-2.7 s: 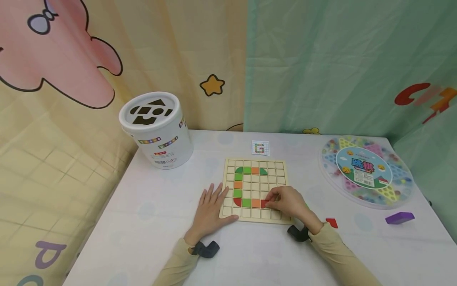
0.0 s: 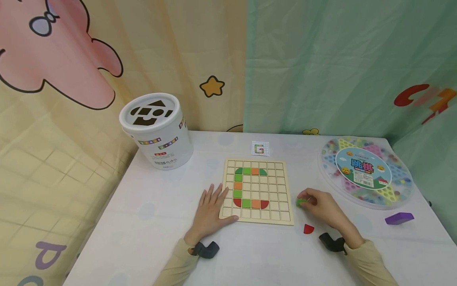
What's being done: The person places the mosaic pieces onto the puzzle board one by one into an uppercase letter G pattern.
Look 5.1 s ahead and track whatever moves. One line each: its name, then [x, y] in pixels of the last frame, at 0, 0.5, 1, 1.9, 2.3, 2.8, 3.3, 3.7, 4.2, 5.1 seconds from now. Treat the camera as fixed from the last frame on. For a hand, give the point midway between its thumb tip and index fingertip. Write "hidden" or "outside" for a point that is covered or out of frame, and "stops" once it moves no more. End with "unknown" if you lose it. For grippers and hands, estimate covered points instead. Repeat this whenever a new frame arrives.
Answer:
green square mosaic piece: [301, 202] [275, 196] [264, 194] stops
red quarter-circle mosaic piece: [308, 229] [308, 229] [308, 229] [308, 229] [308, 229] [308, 229] [308, 229] [307, 228] [308, 225] [304, 216]
right hand: [299, 203] [277, 198] [265, 195] [265, 194] [265, 195] [266, 197] [295, 204] [306, 228] [306, 229] [301, 217]

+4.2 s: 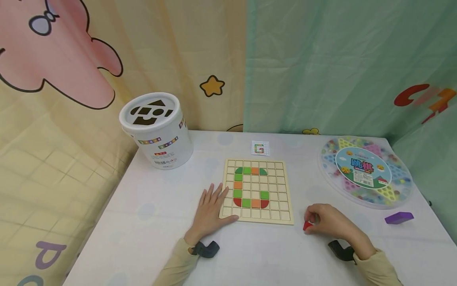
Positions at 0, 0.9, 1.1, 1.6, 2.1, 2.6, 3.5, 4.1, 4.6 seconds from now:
red quarter-circle mosaic piece: [308, 225] [304, 215] [300, 209] [283, 191] [267, 184] [264, 186] stops
right hand: [306, 229] [301, 216] [297, 210] [281, 192] [266, 186] [261, 187] [262, 187] [263, 189] [279, 188]

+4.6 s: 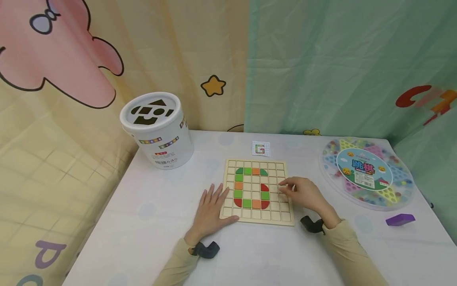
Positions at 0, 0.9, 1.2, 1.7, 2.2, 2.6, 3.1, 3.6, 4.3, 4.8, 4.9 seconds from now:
red quarter-circle mosaic piece: [334, 224] [332, 224] [331, 224] [327, 220] [304, 199] [283, 191] [263, 186] [256, 186] stops
right hand: [280, 189] [332, 223] [333, 229] [327, 224] [301, 203] [282, 194] [262, 190] [255, 187] stops

